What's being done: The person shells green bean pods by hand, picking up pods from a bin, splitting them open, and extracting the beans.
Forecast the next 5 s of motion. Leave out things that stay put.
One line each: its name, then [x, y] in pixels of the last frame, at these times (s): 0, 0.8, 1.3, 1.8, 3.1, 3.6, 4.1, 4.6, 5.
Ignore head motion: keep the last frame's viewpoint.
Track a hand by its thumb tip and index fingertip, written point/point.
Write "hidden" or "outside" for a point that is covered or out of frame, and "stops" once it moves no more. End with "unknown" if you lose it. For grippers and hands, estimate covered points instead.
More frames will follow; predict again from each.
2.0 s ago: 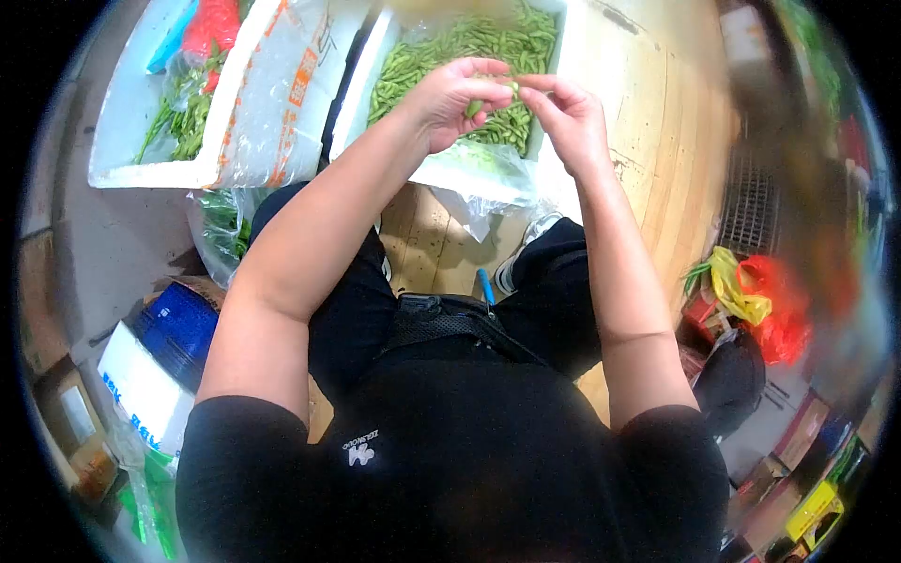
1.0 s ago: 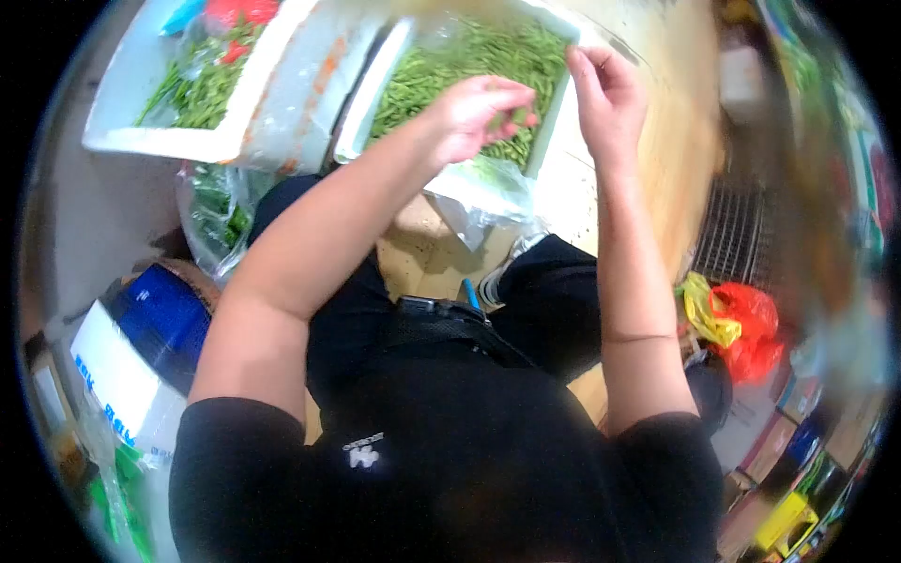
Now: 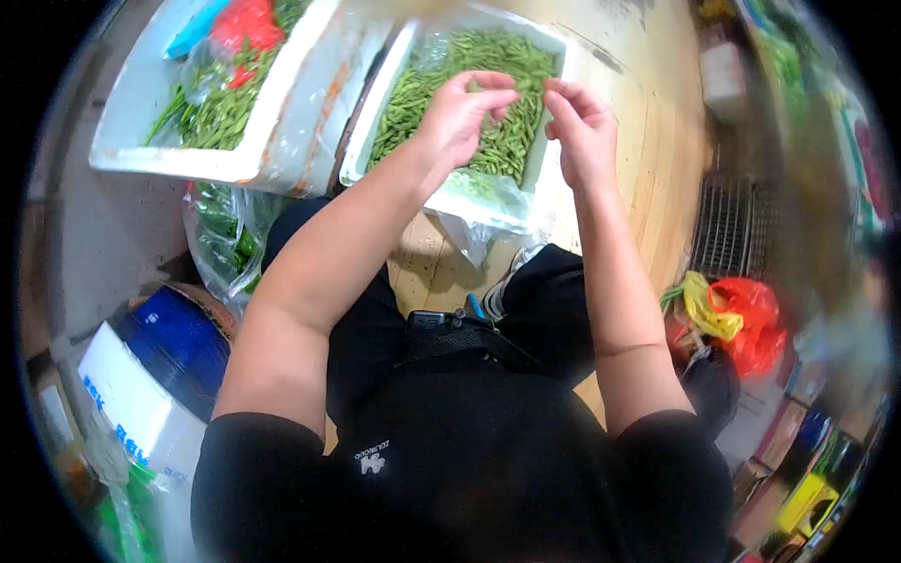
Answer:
green bean pod: hidden [547, 121] [546, 130] [549, 137] [542, 132] [542, 139] [536, 135] hidden hidden
green bean pod: hidden hidden [515, 134] [520, 135] hidden hidden hidden [384, 41] [340, 43]
green bean pod: hidden hidden hidden hidden hidden hidden hidden [384, 52] [331, 48]
left hand: [515, 96]/[504, 80] [544, 136]/[542, 121] [543, 142]/[543, 130] [548, 149]/[548, 142] [542, 137]/[535, 131] [543, 144]/[536, 136] [529, 136]/[524, 127] outside [328, 2]/outside
right hand: [547, 95]/[543, 86] [557, 126]/[550, 114] [552, 137]/[551, 127] [554, 140]/[549, 134] [554, 135]/[544, 125] [544, 146]/[541, 133] [538, 146]/[543, 135] [549, 142]/[540, 135] [550, 133]/[534, 136]

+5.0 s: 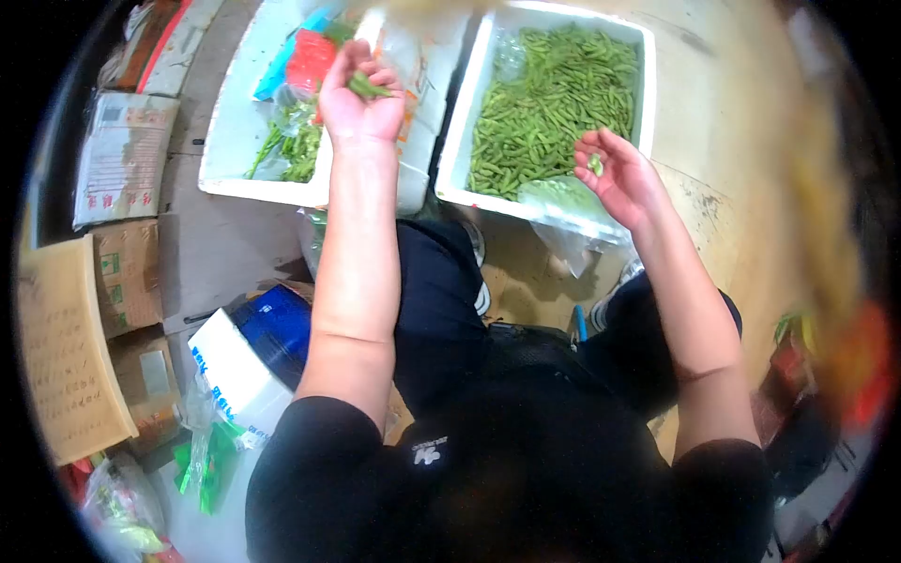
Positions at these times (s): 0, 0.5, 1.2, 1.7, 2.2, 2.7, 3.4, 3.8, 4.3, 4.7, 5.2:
green bean pod: [369, 86] [556, 130] [595, 143] [592, 143] [588, 144] [600, 139] [602, 144] [612, 144] [628, 125] [628, 126] [598, 127]
green bean pod: [362, 91] [543, 128] hidden hidden hidden hidden hidden hidden hidden hidden hidden
left hand: [344, 55]/[353, 42] [546, 96]/[560, 92] [587, 141]/[586, 138] [591, 155]/[583, 168] [582, 130]/[579, 142] [594, 140]/[597, 136] [597, 159]/[600, 148] [604, 156]/[610, 149] [605, 140]/[617, 135] [615, 149]/[617, 140] [587, 127]/[591, 129]
right hand: [604, 133]/[588, 137] [568, 160]/[569, 154] [598, 152]/[603, 144] [596, 173]/[597, 166] [594, 153]/[596, 142] [608, 147]/[616, 156] [608, 138]/[609, 153] [624, 121]/[614, 156] [641, 113]/[628, 145] [642, 111]/[635, 150] [600, 131]/[604, 146]

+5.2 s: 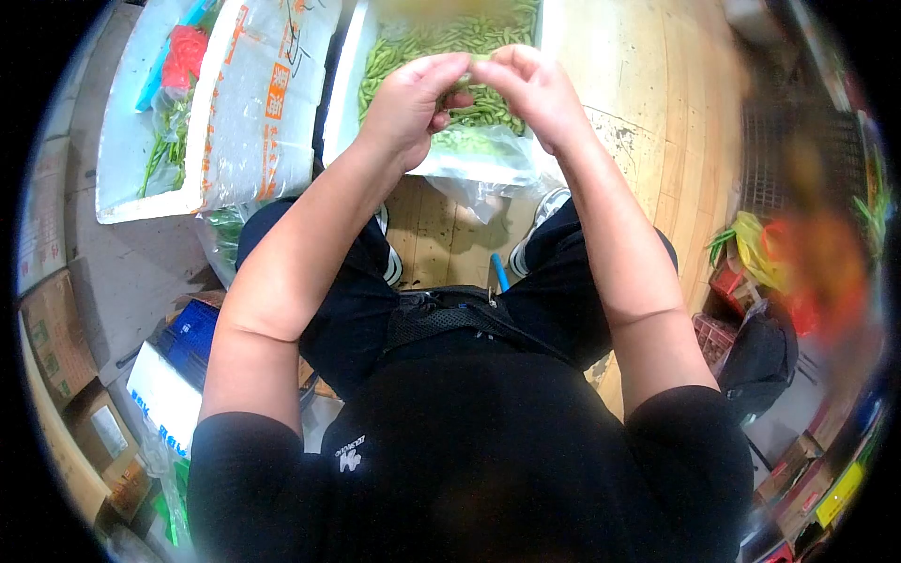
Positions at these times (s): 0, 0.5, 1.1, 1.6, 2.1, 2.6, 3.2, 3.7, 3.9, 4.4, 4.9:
green bean pod: [477, 61] [470, 69] [462, 64] [473, 60] [478, 68] [485, 74] [488, 81] [490, 79] [490, 75] [482, 74] [475, 81]
left hand: [462, 61]/[470, 63] [455, 58]/[464, 69] [441, 58]/[453, 68] [470, 73]/[474, 61] [481, 86]/[478, 67] [482, 92]/[480, 74] [487, 96]/[488, 87] [488, 94]/[489, 83] [490, 90]/[492, 79] [477, 84]/[476, 64] [478, 93]/[464, 55]
right hand: [479, 63]/[487, 81] [485, 67]/[484, 69] [461, 93]/[463, 82] [486, 69]/[484, 69] [487, 73]/[485, 76] [498, 86]/[498, 81] [501, 90]/[505, 93] [501, 81]/[499, 83] [507, 75]/[501, 80] [492, 75]/[482, 65] [488, 82]/[476, 74]

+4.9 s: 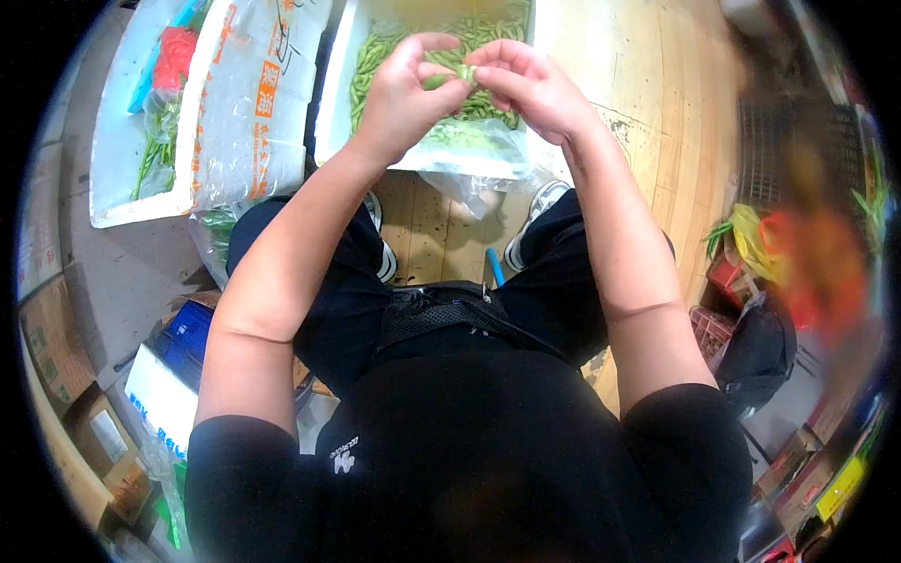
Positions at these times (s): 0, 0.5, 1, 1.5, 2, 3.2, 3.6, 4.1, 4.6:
green bean pod: [465, 73] [448, 66] [441, 67] [434, 69] [428, 70] hidden hidden hidden hidden
green bean pod: hidden hidden [444, 99] [450, 107] [499, 85] [460, 54] [446, 61] hidden hidden
left hand: [468, 85]/[454, 48] [453, 76]/[451, 58] [477, 108]/[482, 91] [479, 112]/[483, 81] [414, 52]/[435, 51] [140, 89]/[146, 80] [181, 32]/[192, 20] [469, 65]/[477, 40] [666, 387]/[693, 380]
right hand: [478, 74]/[466, 66] [472, 82]/[469, 69] [462, 93]/[454, 78] [462, 87]/[464, 79] [503, 54]/[486, 50] [473, 58]/[472, 61] [455, 71]/[460, 67] [476, 88]/[481, 84] [471, 106]/[476, 101]

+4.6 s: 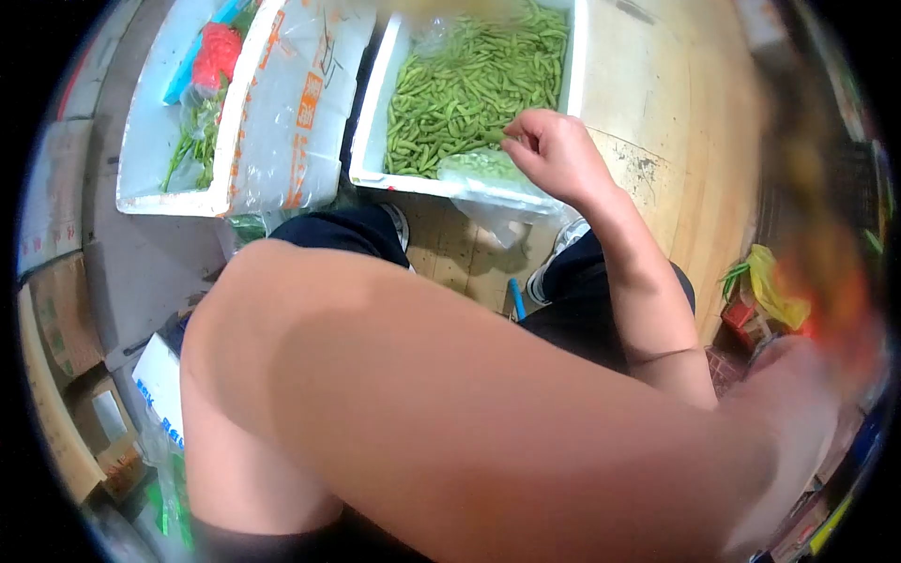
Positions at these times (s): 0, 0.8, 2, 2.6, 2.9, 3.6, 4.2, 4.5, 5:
green bean pod: hidden [503, 118] [526, 105] [515, 101] [513, 96] [518, 97] [515, 114] [516, 117] [521, 119]
left hand: [677, 427]/[702, 421] [490, 124]/[500, 98] [514, 120]/[518, 101] [500, 99]/[513, 98] [502, 99]/[511, 94] [513, 122]/[511, 97] [516, 125]/[512, 111] [510, 127]/[512, 110] [519, 126]/[518, 116]
right hand: [514, 144]/[518, 139] [513, 126]/[519, 124] [541, 99]/[537, 109] [535, 102]/[536, 113] [545, 95]/[532, 95] [528, 109]/[526, 105] [526, 124]/[522, 111] [526, 126]/[528, 116] [527, 122]/[540, 121]

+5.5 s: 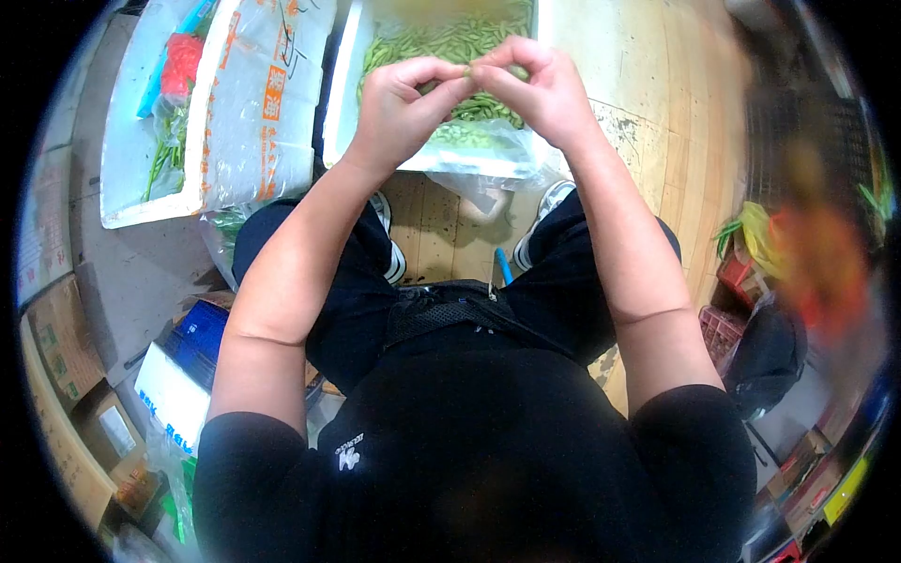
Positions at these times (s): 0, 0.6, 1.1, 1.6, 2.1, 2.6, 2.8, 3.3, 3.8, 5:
green bean pod: [470, 69] [474, 61] [469, 67] [473, 72] [463, 65] [451, 75] [450, 74] [447, 75] [456, 70] [264, 64]
left hand: [473, 87]/[472, 80] [463, 65]/[465, 62] [452, 64]/[465, 49] [465, 76]/[467, 57] [462, 80]/[452, 47] [453, 88]/[433, 42] [452, 83]/[428, 41] [448, 85]/[427, 47] [453, 87]/[439, 55] [220, 43]/[253, 24]
right hand: [481, 76]/[480, 73] [490, 55]/[481, 55] [487, 52]/[478, 52] [483, 57]/[478, 60] [482, 57]/[475, 53] [465, 82]/[458, 66] [463, 83]/[457, 64] [461, 85]/[455, 69] [468, 66]/[451, 71] [471, 72]/[451, 64]

